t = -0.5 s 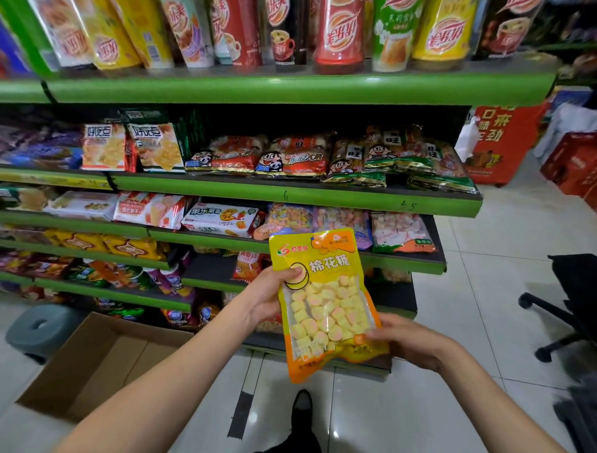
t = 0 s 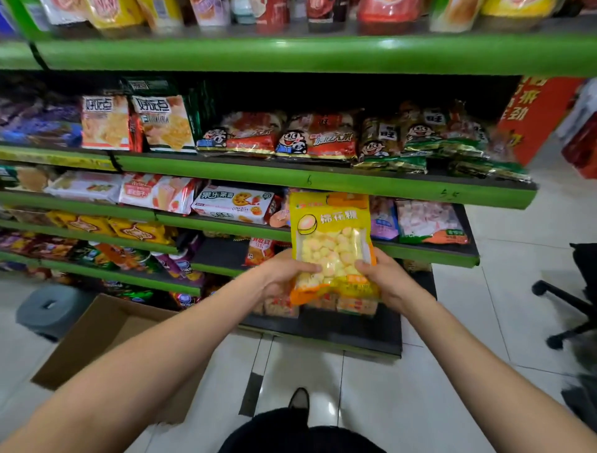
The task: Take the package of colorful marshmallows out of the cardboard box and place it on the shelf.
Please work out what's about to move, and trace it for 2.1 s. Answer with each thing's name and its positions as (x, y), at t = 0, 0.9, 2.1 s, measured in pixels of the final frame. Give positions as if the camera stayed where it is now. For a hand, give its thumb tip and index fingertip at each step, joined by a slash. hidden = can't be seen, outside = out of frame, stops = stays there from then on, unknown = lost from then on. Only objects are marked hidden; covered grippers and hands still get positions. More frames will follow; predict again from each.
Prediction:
yellow marshmallow bag: (332, 247) (328, 209) (331, 208)
left hand: (322, 272)/(325, 259) (318, 204)/(311, 200) (305, 222)/(302, 215)
right hand: (351, 265)/(349, 248) (354, 209)/(352, 214) (356, 237)/(363, 217)

